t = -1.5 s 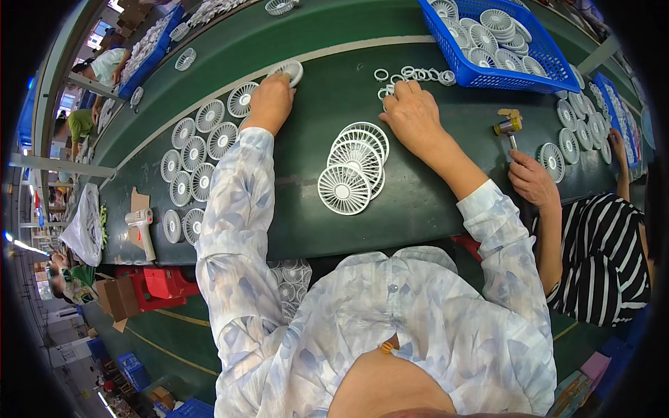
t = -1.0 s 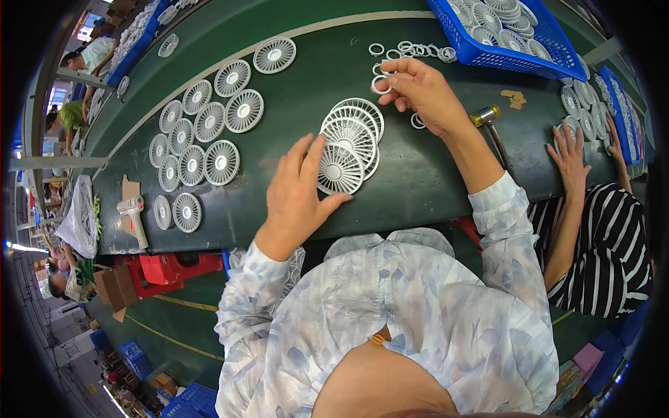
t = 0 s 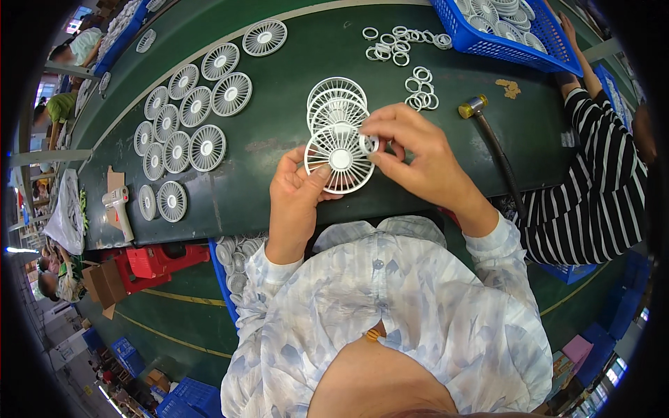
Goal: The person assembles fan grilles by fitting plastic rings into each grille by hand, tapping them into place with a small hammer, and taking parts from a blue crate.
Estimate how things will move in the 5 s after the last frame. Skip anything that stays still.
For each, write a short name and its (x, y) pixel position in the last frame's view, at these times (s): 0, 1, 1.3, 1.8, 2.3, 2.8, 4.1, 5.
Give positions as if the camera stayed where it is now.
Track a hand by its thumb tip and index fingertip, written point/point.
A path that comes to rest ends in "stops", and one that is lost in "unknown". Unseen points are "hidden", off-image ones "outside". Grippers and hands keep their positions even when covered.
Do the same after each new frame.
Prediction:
white round fan grille: (340, 159) (339, 167) (325, 167) (242, 141) stops
white round fan grille: (339, 116) (339, 116) (339, 116) (339, 116) (341, 127) (340, 150) (330, 137) (279, 71)
white round fan grille: (338, 99) (338, 99) (338, 99) (338, 99) (338, 99) (338, 99) (338, 99) (330, 131)
small white plastic ring: hidden hidden hidden (381, 53) (386, 132) (390, 147) hidden hidden
left hand: (329, 166)/(318, 150) (330, 175)/(335, 163) (325, 175)/(321, 168) (247, 157)/(241, 141) (341, 154)/(321, 102) (325, 157)/(321, 146) (330, 140)/(320, 137) (328, 148)/(306, 110)
right hand: (378, 154)/(364, 131) (355, 178)/(342, 164) (341, 181)/(331, 163) (382, 49)/(391, 39) (386, 127)/(380, 117) (397, 155)/(386, 140) (349, 147)/(342, 125) (369, 122)/(362, 102)

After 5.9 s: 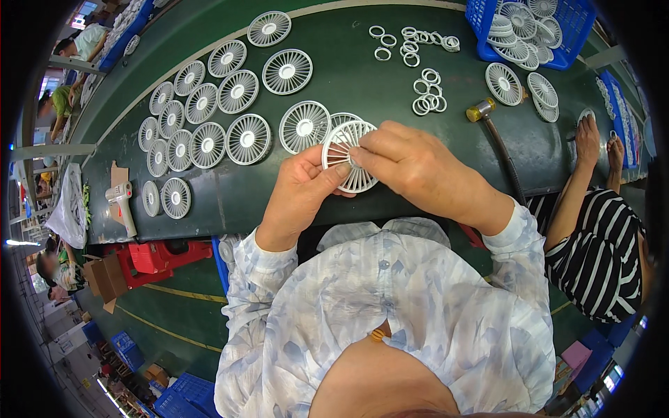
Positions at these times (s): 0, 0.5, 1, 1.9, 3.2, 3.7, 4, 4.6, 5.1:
white round fan grille: (351, 157) (351, 149) (353, 149) (307, 30) (320, 32) stops
white round fan grille: (305, 127) (305, 127) (305, 127) (305, 127) (310, 127) (349, 141) (345, 139) (325, 147) (297, 115)
small white plastic ring: hidden hidden hidden (403, 51) (371, 97) (361, 142) (355, 141) hidden hidden
left hand: (345, 163)/(355, 151) (357, 162)/(357, 149) (359, 153)/(357, 146) (298, 42)/(303, 31) (297, 136)/(301, 117) (348, 155)/(351, 136) (352, 167)/(343, 144) (322, 145)/(314, 152) (294, 130)/(297, 115)
right hand: (378, 169)/(359, 152) (369, 166)/(361, 148) (370, 167)/(366, 146) (399, 59)/(403, 52) (381, 108)/(370, 92) (369, 153)/(362, 133) (362, 153)/(358, 133) (344, 168)/(336, 144) (426, 120)/(414, 110)

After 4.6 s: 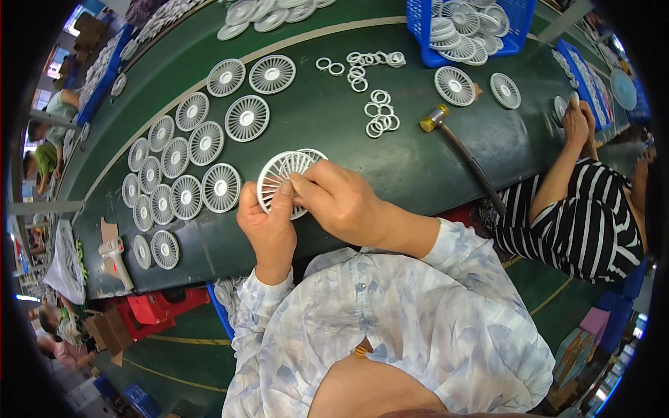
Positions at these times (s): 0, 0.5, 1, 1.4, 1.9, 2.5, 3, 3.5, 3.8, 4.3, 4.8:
small yellow-headed hammer: (456, 144) (456, 144) (456, 144) (456, 144) (456, 144) (456, 144) (455, 139) (356, 152) (356, 152) (288, 46) (251, 68)
white round fan grille: (286, 184) (261, 157) (261, 214) stops
white round fan grille: (311, 158) (311, 158) (312, 179) (320, 188) (338, 188) (335, 189) (324, 149) stops
small white plastic ring: (374, 130) (375, 133) (375, 137) (377, 160) (345, 186) hidden hidden hidden hidden hidden hidden
left hand: (285, 182)/(279, 189) (261, 172)/(261, 157) (320, 214)/(316, 188) (306, 203)/(303, 200) (329, 193)/(333, 177) (333, 193)/(328, 188) (332, 182)/(327, 154) (285, 177)/(271, 155) (276, 152)/(255, 124) (275, 187)/(250, 156) (265, 176)/(238, 150)
right hand: (308, 200)/(296, 180) (382, 139)/(369, 132) (383, 142)/(374, 129) (382, 168)/(375, 154) (350, 193)/(345, 176) (345, 204)/(341, 190) (464, 157)/(474, 150) (380, 154)/(372, 135) (383, 162)/(373, 147) (308, 64)/(316, 58) (273, 69)/(269, 65)

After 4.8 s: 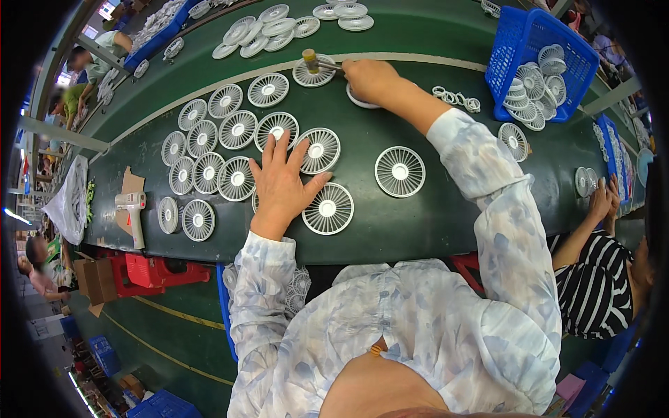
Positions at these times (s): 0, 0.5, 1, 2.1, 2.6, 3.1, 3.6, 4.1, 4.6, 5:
small yellow-headed hammer: (334, 68) (283, 55) (290, 60) (287, 107) (363, 206) (297, 193) (250, 150) (248, 117) (237, 106) (232, 80)
white round fan grille: (257, 202) (257, 202) (257, 202) (257, 202) (275, 199) (283, 230) stops
left hand: (324, 176)/(303, 143) (325, 179)/(305, 144) (324, 179)/(305, 144) (330, 220)/(308, 193) (284, 215)/(274, 195) (251, 210)/(231, 192) (240, 200)/(237, 181) (217, 185)/(203, 176) (203, 152)/(191, 144) (200, 140)/(187, 132)
right hand: (354, 75)/(349, 70) (296, 67)/(305, 62) (312, 74)/(317, 68) (314, 113)/(319, 107) (389, 204)/(395, 200) (329, 184)/(324, 178) (287, 150)/(289, 147) (279, 117)/(279, 112) (265, 102)/(264, 100) (255, 82)/(255, 79)

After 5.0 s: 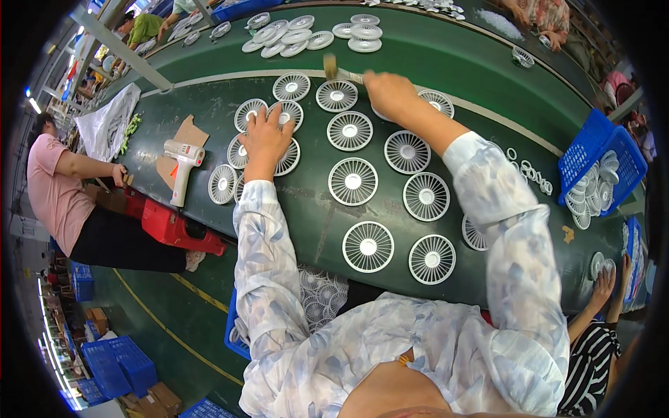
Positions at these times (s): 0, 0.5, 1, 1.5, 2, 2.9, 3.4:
small yellow-headed hammer: (355, 77) (294, 69) (272, 108) (320, 121) (292, 99) (232, 168) (212, 160)
white round fan grille: (285, 116) (287, 127) (291, 138) stops
white round fan grille: (239, 152) (239, 152) (239, 152) (239, 152) (258, 163) stops
white round fan grille: (240, 190) (240, 190) (240, 190) (240, 190) (240, 190) (259, 209) (269, 219)
left hand: (290, 120)/(278, 106) (293, 138)/(281, 115) (289, 164)/(267, 150) (295, 174)/(272, 153) (297, 182)/(261, 157) (297, 215)/(282, 195) (299, 208)/(284, 185)
right hand: (373, 89)/(372, 86) (311, 76)/(310, 73) (293, 108)/(289, 104) (342, 124)/(340, 118) (305, 110)/(312, 104) (258, 171)/(253, 163) (239, 165)/(236, 159)

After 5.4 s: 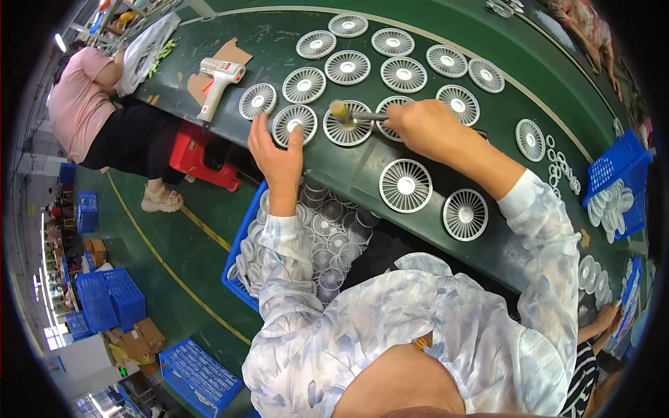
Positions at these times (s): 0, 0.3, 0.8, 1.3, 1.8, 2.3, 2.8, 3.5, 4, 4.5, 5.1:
small yellow-headed hammer: (369, 116) (353, 96) (274, 91) (532, 135) (543, 266) (547, 264) stops
white round fan grille: (446, 61) (446, 61) (446, 61) (446, 61) (446, 61) (446, 61) (450, 32) hidden hidden hidden hidden
white round fan grille: (393, 43) (393, 43) (393, 43) (393, 43) (393, 43) (393, 43) (396, 20) hidden hidden hidden hidden
white round fan grille: (457, 106) (457, 106) (457, 106) (457, 106) (457, 106) (457, 106) (460, 60) hidden hidden hidden hidden
white round fan grille: (403, 74) (403, 74) (403, 74) (403, 74) (403, 74) (403, 74) (403, 45) hidden hidden hidden hidden
white round fan grille: (393, 117) (393, 117) (393, 117) (393, 117) (393, 117) (393, 117) (399, 77) hidden hidden hidden hidden
white round fan grille: (348, 123) (348, 123) (348, 123) (348, 123) (348, 123) (348, 123) (375, 121) hidden hidden hidden hidden
white round fan grille: (295, 125) (292, 124) (292, 124) (292, 124) (292, 124) (305, 127) (347, 108) hidden hidden hidden hidden
white round fan grille: (258, 101) (255, 102) (257, 99) (259, 99) (239, 103) (279, 130) (329, 111) hidden hidden hidden hidden
white round fan grille: (406, 185) (406, 185) (406, 185) (406, 185) (406, 185) (406, 185) (406, 185) (382, 173) (426, 35) hidden hidden
white round fan grille: (470, 151) (470, 151) (470, 151) (470, 151) (470, 151) (470, 151) (446, 88) hidden hidden hidden hidden
white round fan grille: (530, 140) (530, 140) (530, 140) (530, 140) (530, 140) (530, 140) (530, 140) (530, 140) (530, 140) (530, 140) (489, 68)
white round fan grille: (465, 214) (465, 214) (465, 214) (465, 214) (465, 214) (465, 214) (443, 168) hidden hidden hidden hidden
white round fan grille: (511, 199) (511, 199) (511, 199) (511, 199) (511, 199) (511, 199) (460, 129) hidden hidden hidden hidden
left hand: (300, 127)/(260, 112) (246, 111)/(222, 107) (238, 108)/(223, 105) (260, 111)/(234, 102) (243, 109)/(218, 107) (286, 146)/(256, 116) (340, 151)/(320, 88) (363, 119)/(364, 70) (361, 23)/outside (413, 20)/outside (433, 23)/outside
right hand: (389, 122)/(401, 119) (373, 105)/(388, 102) (290, 95)/(296, 90) (529, 159)/(531, 162) (538, 280)/(540, 279) (539, 264)/(561, 246) (428, 202)/(453, 139) (384, 214)/(364, 195) (420, 56)/(408, 41) (529, 116)/(530, 75) (503, 75)/(504, 69)

